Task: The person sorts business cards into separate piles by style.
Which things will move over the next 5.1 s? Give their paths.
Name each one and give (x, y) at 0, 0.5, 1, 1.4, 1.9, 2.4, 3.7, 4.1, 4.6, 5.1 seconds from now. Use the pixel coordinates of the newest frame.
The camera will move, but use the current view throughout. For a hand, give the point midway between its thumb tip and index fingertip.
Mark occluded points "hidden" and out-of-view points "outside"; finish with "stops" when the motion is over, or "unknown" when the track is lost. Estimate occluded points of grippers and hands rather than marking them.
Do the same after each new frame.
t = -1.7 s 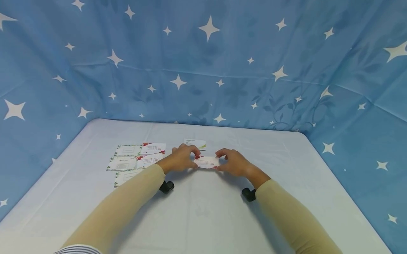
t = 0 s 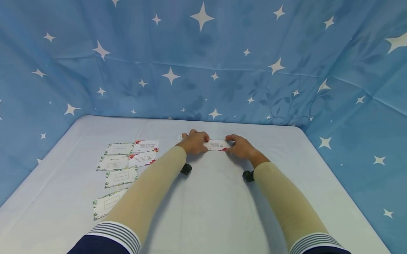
red floral business card: (142, 159) (142, 159) (142, 159) (142, 159) (142, 159) (138, 162) (155, 159) (173, 157) (200, 152) (213, 146)
left hand: (211, 145) (198, 138) (170, 144) (151, 152) (140, 156) (141, 159) (153, 159) (169, 157) (196, 152) (208, 146)
right hand: (229, 144) (228, 145) (212, 147) (186, 154) (159, 159) (157, 161) (171, 156) (189, 155) (214, 151) (225, 145)

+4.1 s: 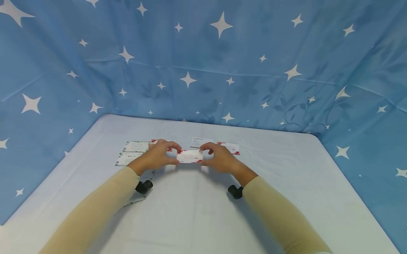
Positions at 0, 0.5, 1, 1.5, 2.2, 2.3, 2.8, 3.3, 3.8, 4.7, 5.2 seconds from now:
red floral business card: (189, 156) (215, 153) (227, 148) stops
red floral business card: (155, 142) (155, 142) (155, 142) (155, 142) (155, 142) (155, 142) (155, 142) (155, 142) (155, 142) (173, 150) (189, 147)
left hand: (184, 157) (209, 154) (221, 149) (224, 148) (223, 148) (223, 148) (218, 147) (188, 142) (159, 144) (169, 150) (184, 148)
right hand: (203, 156) (227, 153) (238, 148) (241, 147) (241, 148) (241, 148) (239, 147) (214, 146) (183, 150) (185, 151) (201, 148)

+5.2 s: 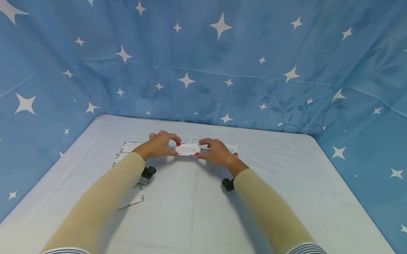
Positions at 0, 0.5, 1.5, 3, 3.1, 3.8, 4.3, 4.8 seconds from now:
red floral business card: (188, 149) (211, 149) (228, 149) stops
left hand: (182, 149) (207, 149) (224, 148) (218, 147) (212, 148) (144, 168) (132, 176) (134, 176)
right hand: (200, 149) (225, 150) (240, 149) (241, 149) (240, 148) (188, 163) (157, 175) (153, 178)

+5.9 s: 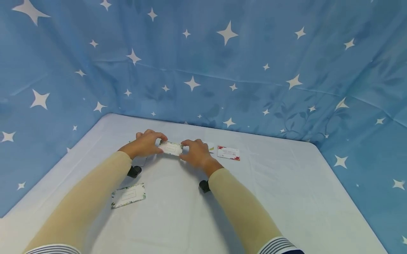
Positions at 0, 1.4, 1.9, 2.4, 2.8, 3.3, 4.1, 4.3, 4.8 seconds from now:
green leafy business card: (171, 148) (181, 142) (179, 142) (179, 142) (179, 142) (179, 142) (179, 142) (179, 142) hidden
green leafy business card: (128, 195) (128, 195) (128, 195) (128, 192) (127, 192) (138, 179) (171, 149) (175, 146) (178, 141)
left hand: (168, 147) (178, 141) (152, 159) (127, 195) (125, 196) (135, 181) (168, 150) (173, 147) (177, 143)
right hand: (183, 149) (191, 142) (170, 159) (140, 189) (139, 193) (151, 179) (182, 151) (186, 147) (189, 143)

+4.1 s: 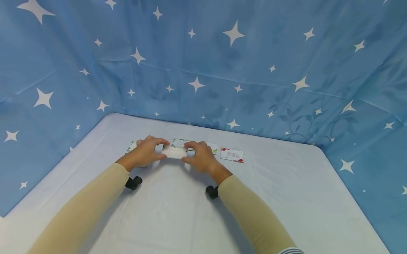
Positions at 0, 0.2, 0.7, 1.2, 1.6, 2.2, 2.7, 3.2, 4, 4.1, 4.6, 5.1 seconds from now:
green leafy business card: (175, 152) (179, 149) (182, 143) (183, 142) (182, 142) (178, 143) (178, 143) (178, 143) hidden hidden hidden hidden
green leafy business card: (135, 160) (135, 160) (135, 160) (135, 160) (135, 160) (135, 160) (137, 159) (137, 158) (171, 144) (175, 143) (183, 142) (184, 143)
left hand: (171, 151) (176, 148) (180, 144) (179, 142) (180, 142) (159, 143) (134, 157) (135, 157) (168, 143) (172, 143) (182, 141) (183, 143)
right hand: (185, 152) (190, 149) (192, 144) (191, 142) (191, 142) (169, 148) (148, 159) (149, 158) (182, 145) (185, 144) (194, 142) (194, 143)

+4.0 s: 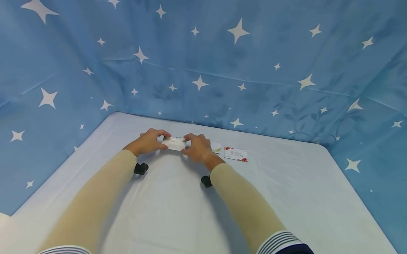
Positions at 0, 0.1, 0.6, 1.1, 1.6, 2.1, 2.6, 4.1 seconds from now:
green leafy business card: (174, 143) (178, 143) (187, 142) (187, 143) (183, 141) (183, 141) (183, 141) hidden
green leafy business card: (141, 144) (141, 144) (141, 144) (141, 144) (141, 144) (143, 145) (150, 153) (183, 142)
left hand: (172, 143) (176, 142) (185, 140) (186, 142) (177, 142) (143, 147) (151, 150) (183, 141)
right hand: (185, 144) (189, 143) (197, 142) (198, 143) (193, 144) (171, 150) (168, 153) (194, 142)

